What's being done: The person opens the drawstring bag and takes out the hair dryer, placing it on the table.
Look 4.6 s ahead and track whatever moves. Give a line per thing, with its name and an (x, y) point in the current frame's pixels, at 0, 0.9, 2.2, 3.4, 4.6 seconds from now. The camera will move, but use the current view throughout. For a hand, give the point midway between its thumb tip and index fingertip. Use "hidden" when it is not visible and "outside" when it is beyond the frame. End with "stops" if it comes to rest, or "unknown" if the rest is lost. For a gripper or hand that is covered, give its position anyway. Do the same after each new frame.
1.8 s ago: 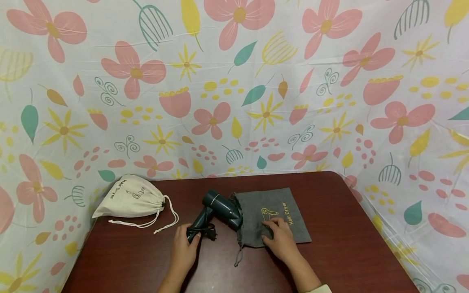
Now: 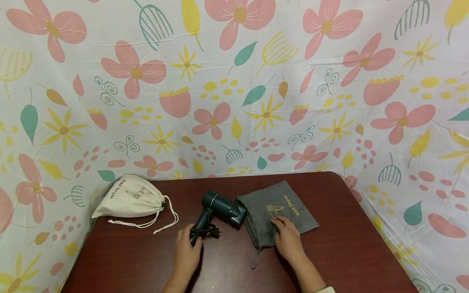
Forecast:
left hand: (205, 232) (206, 229) (210, 231) (211, 230) (214, 226)
right hand: (282, 227) (270, 222) (269, 231) (280, 234) (282, 231)

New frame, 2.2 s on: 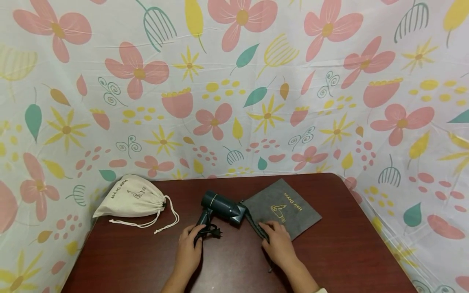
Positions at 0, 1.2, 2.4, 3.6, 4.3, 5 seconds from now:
dark teal hair dryer: (213, 210) (211, 209) (211, 208) (213, 204) (214, 199) (215, 196)
gray drawstring bag: (281, 211) (281, 208) (283, 208) (285, 208) (292, 207) (295, 205)
left hand: (210, 231) (212, 230) (215, 226) (221, 223) (223, 218) (225, 214)
right hand: (269, 231) (280, 235) (283, 232) (294, 230) (306, 228) (312, 227)

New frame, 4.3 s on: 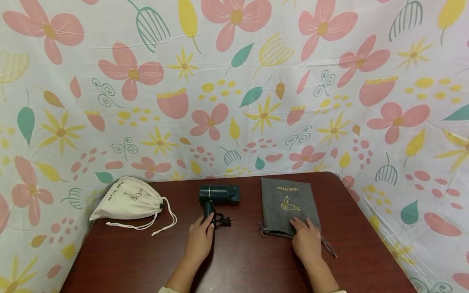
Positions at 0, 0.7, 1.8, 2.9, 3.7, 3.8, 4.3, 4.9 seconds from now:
dark teal hair dryer: (211, 200) (212, 197) (212, 192) (212, 189) stops
gray drawstring bag: (289, 207) (293, 205) (297, 201) stops
left hand: (221, 219) (222, 214) (223, 209) (224, 205) (223, 203) (223, 202) (222, 202) (218, 202)
right hand: (304, 228) (309, 227) (315, 222) (318, 216) stops

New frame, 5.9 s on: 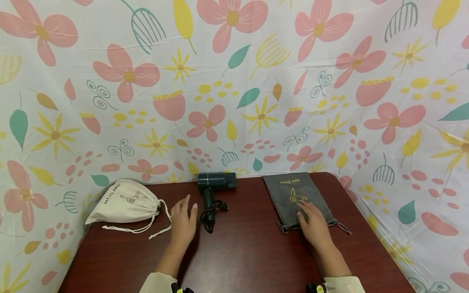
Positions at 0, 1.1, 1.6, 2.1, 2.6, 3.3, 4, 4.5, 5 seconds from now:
left hand: (200, 200) (176, 202) (172, 202) (169, 204) (166, 206) (162, 206) (161, 207) (162, 211) (162, 211)
right hand: (305, 208) (292, 216) (288, 221) (284, 223) (280, 225) (274, 227) (270, 228) unknown

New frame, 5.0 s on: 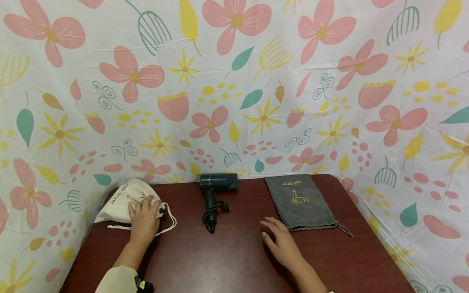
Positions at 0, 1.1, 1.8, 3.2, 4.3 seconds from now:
cream drawstring bag: (133, 202) (146, 201) (155, 201) (186, 205) (212, 213)
left hand: (165, 211) (175, 212) (182, 215) (208, 227) (233, 242)
right hand: (269, 228) (266, 228) (263, 228) (248, 224) (242, 218)

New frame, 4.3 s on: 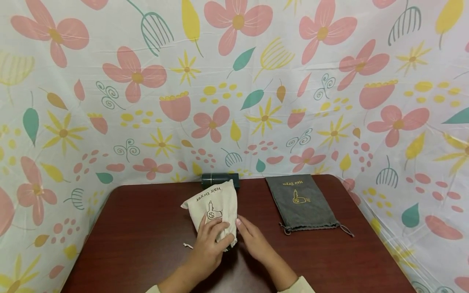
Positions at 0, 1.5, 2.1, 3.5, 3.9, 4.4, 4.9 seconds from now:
cream drawstring bag: (213, 212) (231, 209) (240, 211) (251, 218) (249, 218) stops
left hand: (234, 241) (236, 231) (239, 228) (249, 234) (243, 234) (239, 233) (238, 235)
right hand: (242, 217) (254, 214) (263, 216) (270, 225) (268, 222) (265, 218) (268, 223)

